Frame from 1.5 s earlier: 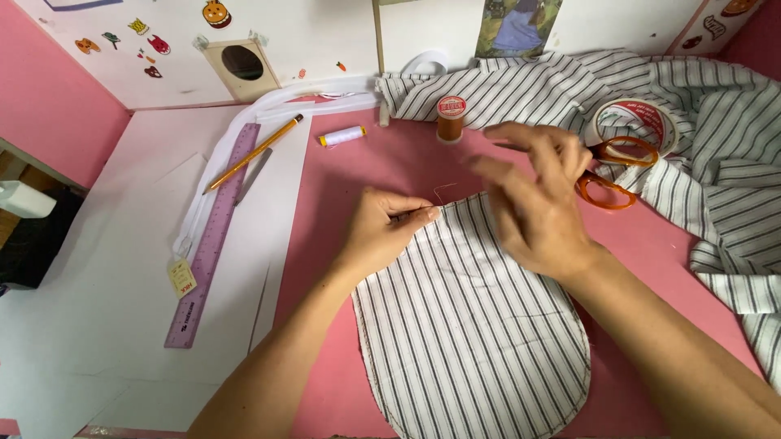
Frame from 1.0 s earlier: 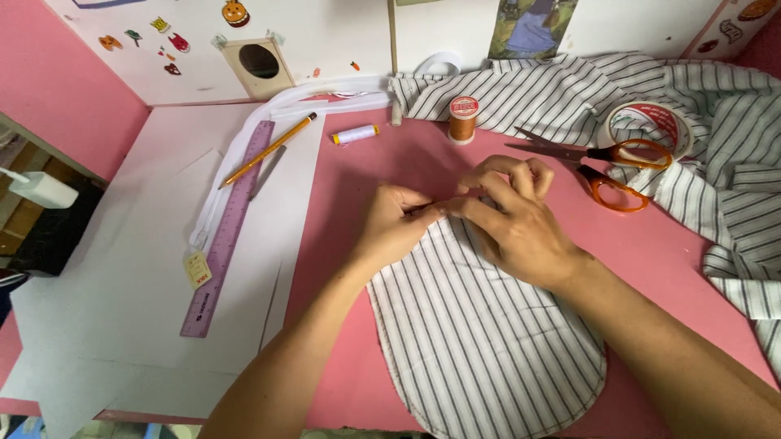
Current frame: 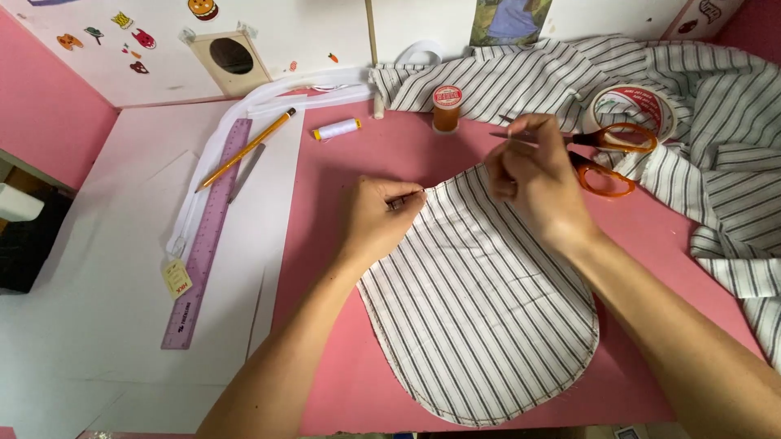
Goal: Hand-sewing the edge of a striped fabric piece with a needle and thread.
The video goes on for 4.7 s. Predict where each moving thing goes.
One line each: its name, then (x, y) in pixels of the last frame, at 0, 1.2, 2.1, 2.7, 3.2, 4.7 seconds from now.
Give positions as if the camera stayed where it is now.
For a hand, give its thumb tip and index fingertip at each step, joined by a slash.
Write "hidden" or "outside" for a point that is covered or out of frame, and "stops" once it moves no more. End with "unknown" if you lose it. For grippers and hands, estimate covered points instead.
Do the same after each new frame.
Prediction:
rounded striped fabric piece: (478, 302) (479, 307) (481, 308) (487, 308) (484, 290) (495, 309)
sewing needle with thread: (517, 139) (438, 197) (438, 197) (440, 200) (430, 191) (464, 183)
left hand: (422, 197)/(426, 192) (431, 197)/(432, 189) (430, 199)/(432, 192) (430, 206)/(434, 204) (420, 193)/(426, 195) (438, 200)/(445, 214)
right hand: (509, 156)/(511, 126) (453, 200)/(451, 207) (450, 199)/(448, 208) (451, 198)/(449, 204) (452, 196)/(446, 170) (468, 167)/(471, 175)

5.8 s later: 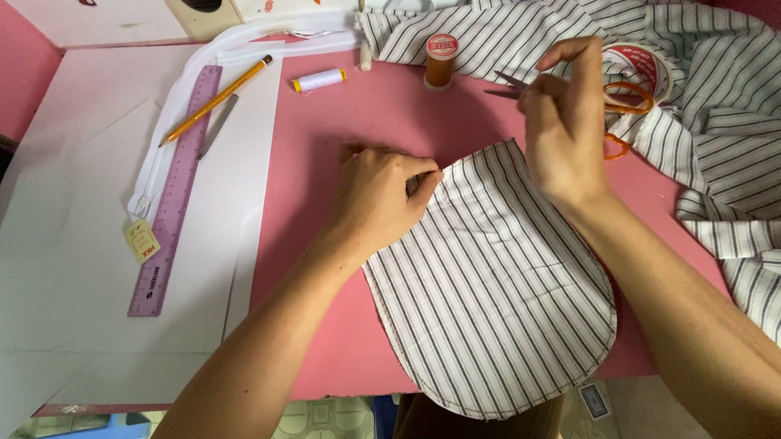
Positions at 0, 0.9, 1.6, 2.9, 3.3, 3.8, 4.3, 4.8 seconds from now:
rounded striped fabric piece: (491, 283) (504, 307) (490, 255) (444, 256) (475, 257) (434, 274) (457, 288) (498, 296)
sewing needle with thread: (527, 85) hidden (542, 79) (514, 87) (522, 76) (486, 98) (468, 110) (484, 100)
left hand: (435, 171)/(426, 194) (468, 170)/(409, 195) (417, 154)/(413, 155) (432, 153)/(406, 140) (431, 160)/(429, 126) (402, 126)/(418, 112) (449, 173)/(447, 156) (429, 209)/(436, 177)
right hand: (543, 104)/(548, 72) (470, 128)/(474, 110) (560, 81)/(553, 64) (525, 94)/(525, 85) (541, 89)/(531, 70) (492, 105)/(498, 88) (487, 125)/(474, 96) (496, 107)/(490, 96)

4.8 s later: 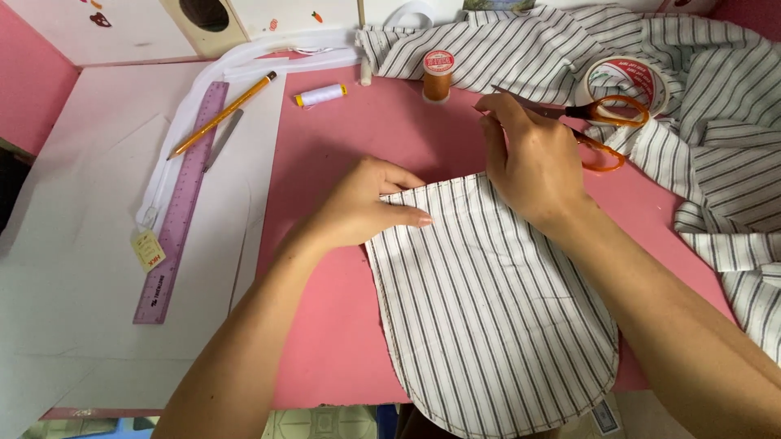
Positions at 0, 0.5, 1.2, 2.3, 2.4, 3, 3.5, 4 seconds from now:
rounded striped fabric piece: (494, 305) (488, 308) (480, 299) (460, 282) stops
sewing needle with thread: (480, 112) (467, 115) (486, 106) (429, 173) stops
left hand: (426, 218)/(433, 187) (440, 204)/(434, 192) (433, 191)/(438, 187) (406, 175)/(411, 165) (406, 174)/(412, 164) (406, 175)/(412, 163) (406, 175)/(412, 165) (410, 179)/(411, 164)
right hand: (492, 119)/(486, 108) (479, 124)/(476, 118) (494, 98)/(489, 97) (448, 178)/(442, 182) stops

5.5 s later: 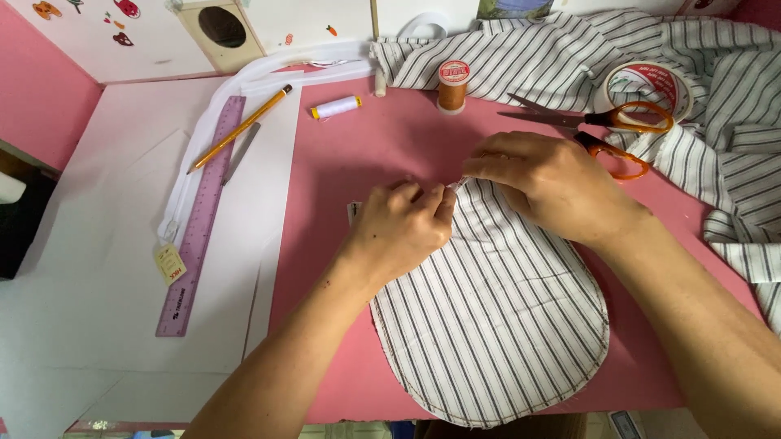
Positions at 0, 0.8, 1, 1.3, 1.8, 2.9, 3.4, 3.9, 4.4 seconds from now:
sewing needle with thread: (460, 182) (456, 189) (453, 191) (448, 193) (457, 192) (458, 190) (458, 190) (458, 191) (465, 162)
left hand: (434, 198)/(446, 197) (438, 202)/(448, 202) (442, 202)/(448, 203) (441, 202)/(448, 202) (446, 204)/(453, 206) (443, 203)/(454, 203) (446, 206)/(453, 209) (447, 208)/(455, 209) (442, 201)/(453, 202)
right hand: (503, 165)/(470, 171) (489, 184)/(460, 188) (484, 186)/(458, 192) (470, 190)/(446, 191) (476, 189)/(458, 183) (467, 187)/(446, 145) (462, 181)/(456, 180) (459, 177)/(456, 182) (470, 163)/(469, 187)

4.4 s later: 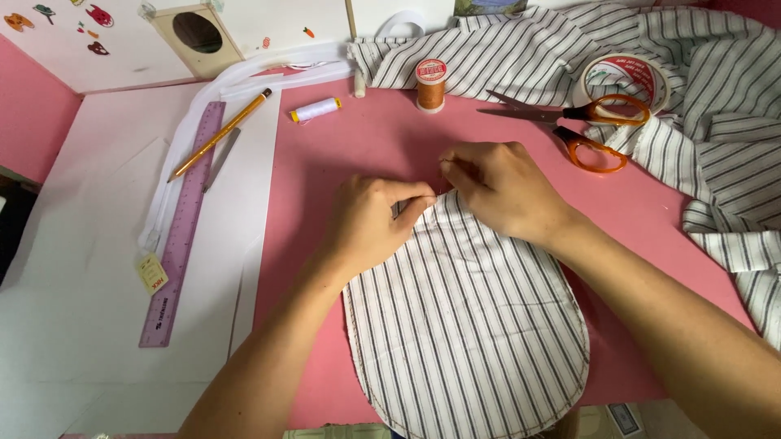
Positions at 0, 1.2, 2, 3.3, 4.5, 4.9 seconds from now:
rounded striped fabric piece: (465, 315) (459, 309) (461, 275) (461, 292) (477, 292) (473, 273)
sewing needle with thread: (443, 161) (411, 178) (527, 78) (426, 181) (431, 176) (423, 168)
left hand: (422, 200)/(433, 202) (414, 183)/(394, 203) (411, 168)/(412, 160) (405, 178)/(412, 171) (422, 183)/(427, 173) (410, 179)/(421, 178)
right hand: (448, 161)/(448, 186) (421, 195)/(414, 176) (538, 71)/(530, 72) (441, 190)/(441, 192) (441, 179)/(441, 179) (449, 171)/(452, 160)

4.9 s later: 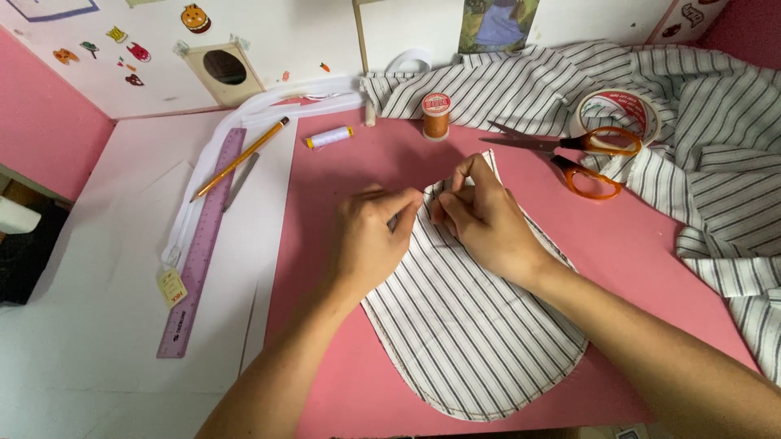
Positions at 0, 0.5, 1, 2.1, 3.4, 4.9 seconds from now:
rounded striped fabric piece: (472, 295) (473, 318) (474, 329) (456, 322) (455, 321) (475, 285)
sewing needle with thread: (426, 195) (451, 199) (498, 178) (436, 209) (427, 224) (431, 192)
left hand: (414, 205)/(423, 204) (427, 204)/(444, 210) (440, 220)/(462, 225) (417, 223)/(436, 222) (410, 210)/(414, 198) (417, 202)/(420, 192)
right hand: (450, 199)/(452, 189) (454, 179)/(451, 177) (548, 124)/(532, 136) (456, 193)/(442, 203) (444, 217)/(441, 219) (456, 189)/(448, 190)

